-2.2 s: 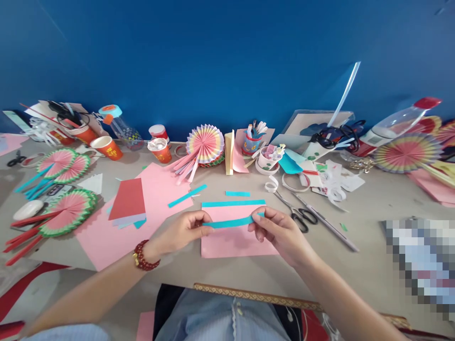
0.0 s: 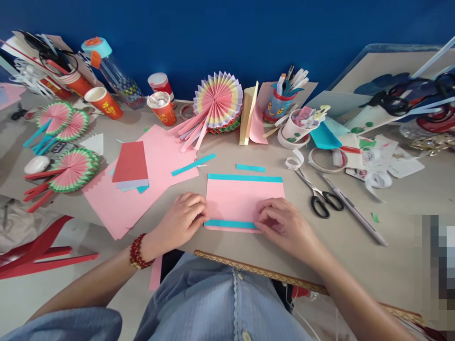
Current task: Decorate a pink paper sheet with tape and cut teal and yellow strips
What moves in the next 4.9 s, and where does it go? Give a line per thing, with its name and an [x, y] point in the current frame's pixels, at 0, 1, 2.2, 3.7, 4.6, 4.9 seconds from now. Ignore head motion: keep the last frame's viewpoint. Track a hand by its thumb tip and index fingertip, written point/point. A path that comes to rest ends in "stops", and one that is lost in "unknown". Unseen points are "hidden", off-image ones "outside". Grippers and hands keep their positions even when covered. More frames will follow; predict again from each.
left hand: [207, 214]/[205, 219] [206, 218]/[205, 222] [206, 220]/[205, 224] [206, 220]/[206, 224] [200, 236]/[210, 228] [197, 236]/[208, 230]
right hand: [260, 221]/[264, 228] [260, 224]/[264, 229] [262, 225]/[264, 230] [262, 225]/[266, 228] [272, 229]/[264, 228] [266, 224]/[264, 227]

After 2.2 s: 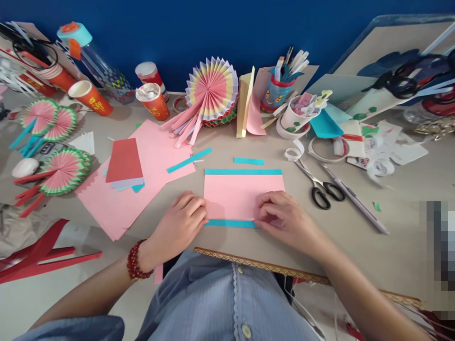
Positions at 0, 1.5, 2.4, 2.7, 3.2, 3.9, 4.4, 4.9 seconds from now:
short teal paper strip: [249, 161] [249, 161] [249, 161] [249, 161] [249, 161] [252, 143] [245, 160] [237, 159]
left hand: [204, 217]/[204, 221] [204, 217]/[204, 221] [199, 233]/[209, 225] [196, 233]/[207, 227] [208, 200]/[214, 198] [244, 149]/[238, 148] [249, 177]/[245, 176] [232, 152]/[230, 139]
right hand: [261, 219]/[264, 224] [262, 219]/[266, 223] [272, 223]/[264, 223] [265, 218]/[264, 221] [271, 221]/[261, 219] [313, 202]/[302, 198] [260, 172]/[252, 169] [244, 163]/[247, 167]

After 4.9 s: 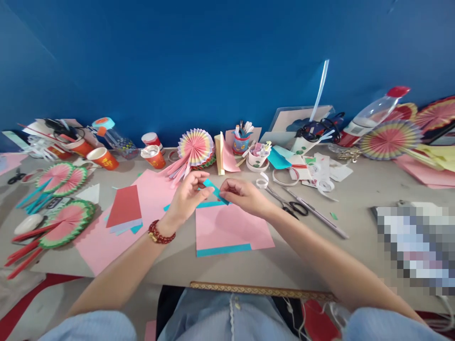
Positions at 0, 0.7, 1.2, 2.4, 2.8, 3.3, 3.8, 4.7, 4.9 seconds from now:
short teal paper strip: [215, 191] [266, 240] [264, 247] [261, 244] [261, 244] [260, 243] [261, 244] stops
left hand: [210, 187]/[209, 178] [243, 241]/[251, 238] [245, 257]/[251, 253] stops
right hand: [220, 194]/[224, 196] [277, 236]/[271, 237] [273, 242]/[271, 245] [272, 239]/[269, 243] [272, 240]/[269, 242] [271, 240]/[269, 243] [271, 240]/[269, 243] [274, 241]/[270, 238] [275, 241]/[270, 237]

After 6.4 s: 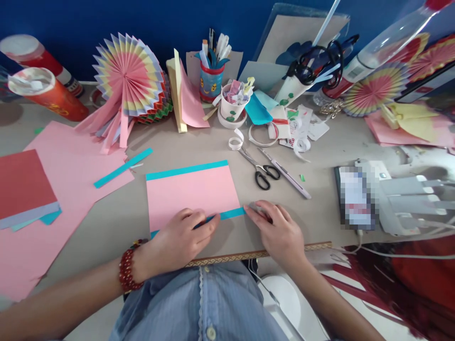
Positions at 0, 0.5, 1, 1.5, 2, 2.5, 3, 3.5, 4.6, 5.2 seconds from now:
left hand: [205, 234]/[215, 226] [209, 241]/[224, 227] [226, 237]/[237, 223] [228, 236]/[239, 222] [228, 237]/[239, 220] [228, 238]/[239, 218] stops
right hand: [263, 215]/[245, 209] [253, 218]/[249, 209] [254, 214]/[250, 211] [252, 222]/[244, 211] [248, 228]/[235, 217] [256, 225]/[242, 215] [253, 223]/[242, 211] stops

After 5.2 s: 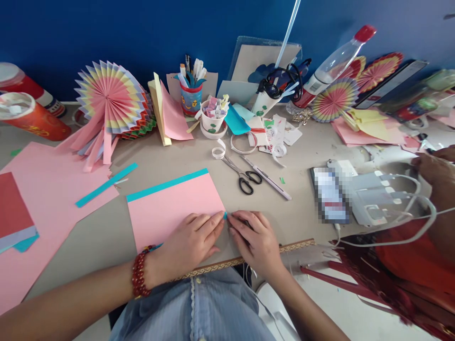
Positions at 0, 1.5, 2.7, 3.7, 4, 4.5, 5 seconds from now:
right hand: [236, 230]/[226, 217] [237, 229]/[226, 216] [241, 228]/[228, 219] [234, 212]/[229, 207] [232, 209]/[229, 210] stops

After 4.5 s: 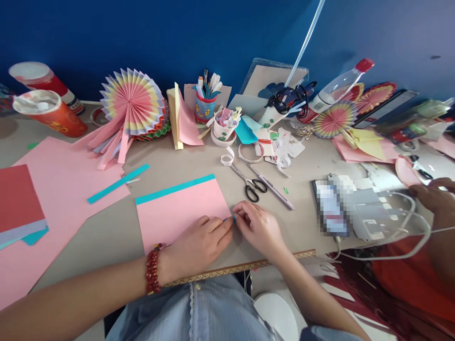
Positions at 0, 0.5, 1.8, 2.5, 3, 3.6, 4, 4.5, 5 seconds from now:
pink paper sheet with teal edge: [183, 212] [183, 212] [185, 220] [177, 235] [179, 236] [177, 223] [182, 218] stops
long teal paper strip: hidden hidden [177, 248] [169, 265] [172, 265] [210, 236] [213, 233] [216, 225] [215, 227]
short teal paper strip: [229, 220] [229, 220] [221, 226] [215, 242] [216, 240] [214, 180] [207, 171] [205, 165] [208, 171]
black-handled scissors: [250, 184] [250, 184] [250, 184] [250, 184] [250, 184] [252, 186] [248, 194] [225, 170] [229, 169]
left hand: [223, 243]/[232, 230] [222, 245]/[231, 231] [185, 230]/[189, 203] [172, 242]/[181, 216] [174, 240]/[176, 198] [166, 202]/[171, 194] [159, 202]/[168, 195] [162, 201]/[163, 198] [163, 202]/[164, 202]
right hand: [240, 215]/[236, 215] [242, 217]/[236, 217] [239, 210]/[228, 199] [227, 183]/[214, 172] [206, 196]/[199, 190] [261, 190]/[260, 185] [259, 202]/[259, 198] [211, 181]/[224, 175] [214, 173]/[220, 170]

